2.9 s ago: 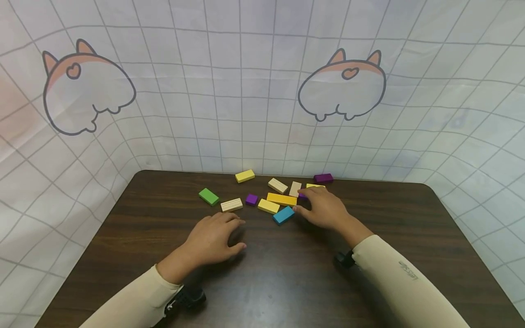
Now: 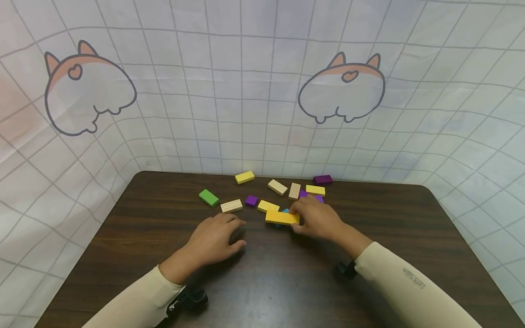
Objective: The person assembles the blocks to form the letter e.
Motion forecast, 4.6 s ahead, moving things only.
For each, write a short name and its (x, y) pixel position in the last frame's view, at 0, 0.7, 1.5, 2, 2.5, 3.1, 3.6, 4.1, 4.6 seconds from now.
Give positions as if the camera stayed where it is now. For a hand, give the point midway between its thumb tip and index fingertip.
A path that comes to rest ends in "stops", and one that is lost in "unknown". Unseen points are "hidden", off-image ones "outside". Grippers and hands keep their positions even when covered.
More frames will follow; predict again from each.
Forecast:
long orange block: (282, 218) (277, 234) (276, 243) stops
blue block: (284, 212) (284, 212) (284, 212) (284, 212) (284, 212) (283, 218) (283, 218) (285, 219) (294, 222)
left hand: (246, 231) (249, 233) (254, 237) (261, 240) (266, 242) stops
right hand: (290, 218) (285, 234) (283, 242) (284, 244) (285, 233) (285, 217) (283, 215) (286, 216) (296, 220)

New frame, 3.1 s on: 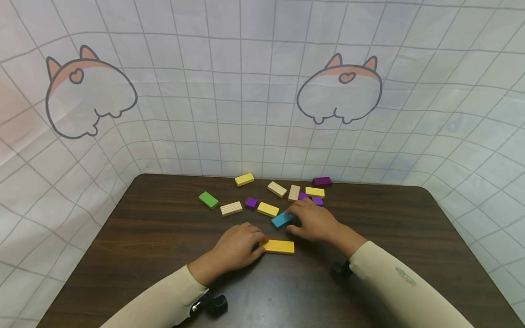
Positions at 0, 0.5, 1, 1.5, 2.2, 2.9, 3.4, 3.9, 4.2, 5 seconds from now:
blue block: (282, 220) (282, 220) (285, 220) (293, 223) (305, 237) (306, 245) stops
right hand: (284, 219) (282, 216) (286, 218) (295, 221) (307, 234) (307, 244) (307, 244) (307, 244) (307, 244) (304, 231)

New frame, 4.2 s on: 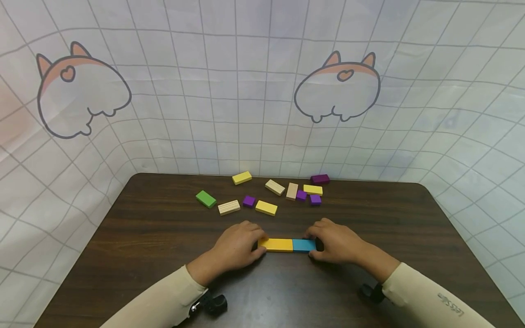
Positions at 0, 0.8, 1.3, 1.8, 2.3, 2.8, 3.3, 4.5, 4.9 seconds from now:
yellow block: (267, 208) (267, 208) (267, 208) (267, 208) (267, 208) (265, 207) (266, 208) (294, 214) (303, 219)
right hand: (305, 243) (302, 229) (294, 213) (285, 205) (275, 203) (268, 205) (271, 208) (298, 213) (306, 219)

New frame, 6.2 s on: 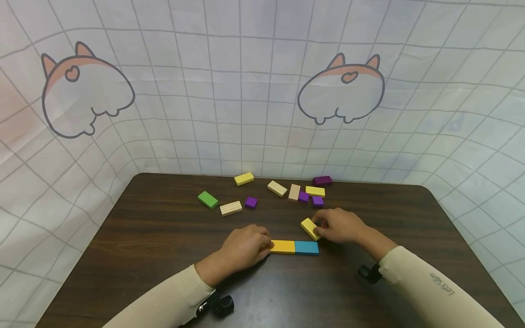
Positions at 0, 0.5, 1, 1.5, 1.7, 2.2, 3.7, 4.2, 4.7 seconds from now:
right hand: (311, 225) (311, 227) (312, 227) (312, 227) (312, 227) (313, 213) (316, 189) stops

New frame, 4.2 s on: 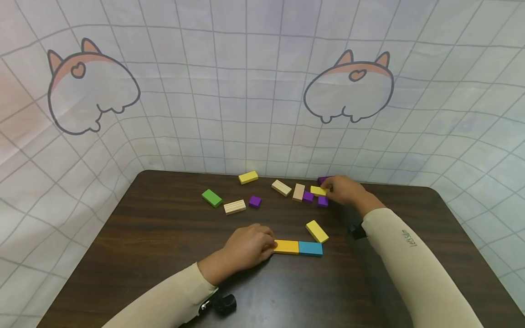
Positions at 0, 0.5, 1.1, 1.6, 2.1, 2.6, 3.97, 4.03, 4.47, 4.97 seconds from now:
yellow block: (319, 191) (319, 191) (322, 189) (314, 189) (308, 197) (300, 206) (296, 216) stops
right hand: (322, 190) (322, 191) (324, 189) (316, 191) (309, 199) (302, 206) (298, 213) stops

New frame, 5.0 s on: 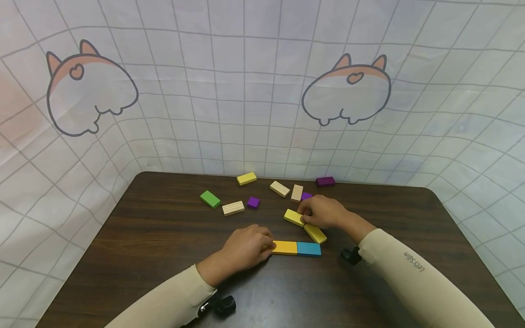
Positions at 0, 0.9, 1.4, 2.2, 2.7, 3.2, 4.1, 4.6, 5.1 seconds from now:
left hand: (272, 247) (272, 246) (272, 247) (272, 246) (272, 246) (267, 235) (239, 208) stops
right hand: (298, 215) (302, 224) (301, 240) (298, 252) stops

